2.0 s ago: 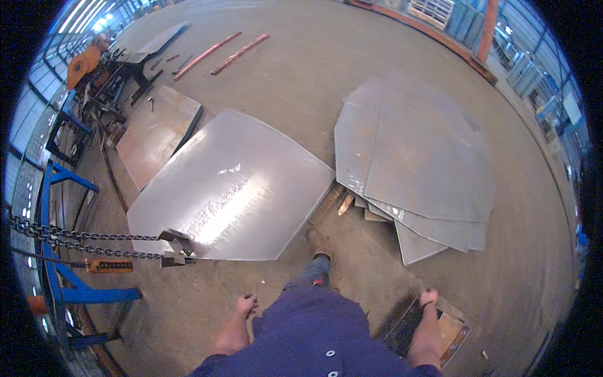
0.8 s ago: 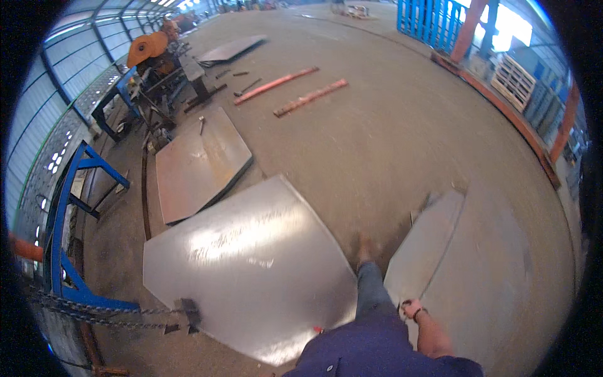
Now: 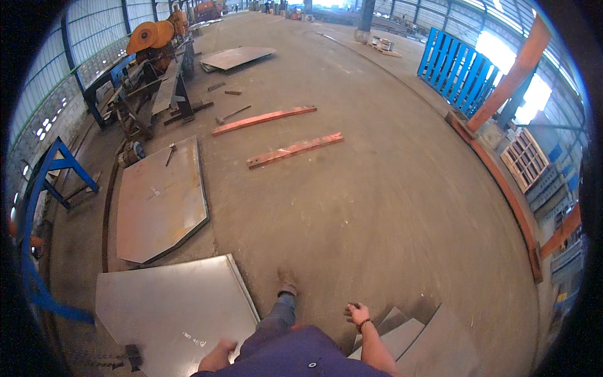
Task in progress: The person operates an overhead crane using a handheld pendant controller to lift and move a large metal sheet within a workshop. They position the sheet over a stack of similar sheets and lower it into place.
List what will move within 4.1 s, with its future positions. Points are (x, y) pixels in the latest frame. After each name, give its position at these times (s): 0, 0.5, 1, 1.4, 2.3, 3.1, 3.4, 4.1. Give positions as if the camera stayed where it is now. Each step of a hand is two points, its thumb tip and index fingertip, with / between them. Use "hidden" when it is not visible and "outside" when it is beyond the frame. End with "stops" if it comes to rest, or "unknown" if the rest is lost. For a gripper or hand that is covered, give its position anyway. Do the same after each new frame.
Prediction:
left hand: (238, 339)/(235, 341) (259, 216)/(253, 218) (279, 165)/(273, 168) (266, 164)/(264, 171) (252, 103)/(251, 106) (245, 80)/(243, 84) (233, 69)/(231, 73) (259, 67)/(263, 70)
right hand: (349, 308)/(350, 306) (372, 245)/(372, 245) (355, 192)/(355, 197) (345, 126)/(346, 130) (313, 92)/(315, 94) (292, 68)/(294, 70) (277, 68)/(277, 69) (238, 81)/(239, 80)

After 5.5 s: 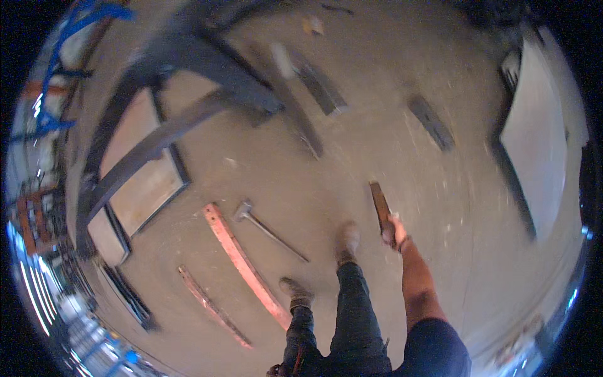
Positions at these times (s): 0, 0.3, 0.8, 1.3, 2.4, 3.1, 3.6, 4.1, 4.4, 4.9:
brown wooden block: (383, 211) (304, 262) (181, 330) (141, 319) (117, 261) (90, 260) (89, 257) (90, 250) (78, 233) (73, 227)
left hand: (283, 367)/(282, 367) (277, 348)/(273, 347) (177, 346)/(185, 335) (152, 339)/(142, 336) (124, 325)/(128, 324) (121, 313)/(127, 313) (100, 296)/(103, 297) (84, 285)/(87, 285) (82, 272)/(85, 274) (73, 253)/(75, 253)
right hand: (388, 218)/(380, 224) (310, 273)/(311, 277) (183, 355)/(192, 349) (124, 325)/(124, 312) (110, 271)/(107, 263) (86, 266)/(83, 261) (84, 262)/(84, 258) (86, 253)/(87, 252) (73, 237)/(74, 235) (70, 234)/(73, 235)

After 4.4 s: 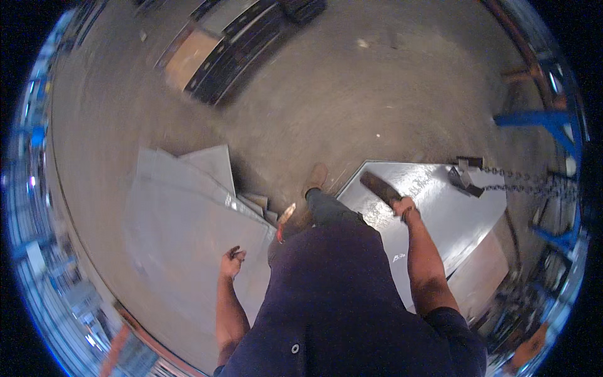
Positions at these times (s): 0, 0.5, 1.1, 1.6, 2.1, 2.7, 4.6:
brown wooden block: (383, 189) (402, 161) (267, 126) (371, 109) (400, 97) (402, 118) hidden
left hand: (238, 247)/(233, 244) (208, 94)/(207, 94) outside (491, 46)/(497, 49) (503, 99)/(509, 105) (415, 105)/(414, 111) (397, 115)/(396, 125)
right hand: (390, 205)/(396, 207) (397, 181)/(387, 189) (267, 134)/(260, 131) (358, 102)/(355, 97) (390, 87)/(390, 82) (395, 102)/(395, 100) (411, 133)/(410, 137)

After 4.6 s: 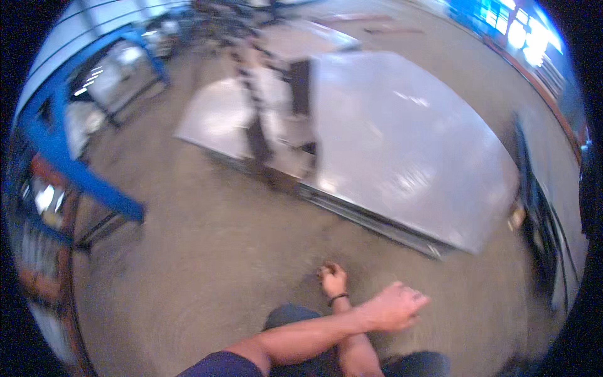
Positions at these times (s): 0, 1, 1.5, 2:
orange crane pendant controller: hidden (94, 34) (111, 31) (48, 106)
left hand: (412, 318)/(424, 296) (108, 43)/(71, 54) (121, 28)/(100, 42) (57, 94)/(55, 97)
right hand: (327, 267)/(330, 262) (342, 300)/(336, 277) (349, 305)/(343, 283) (361, 321)/(353, 297)

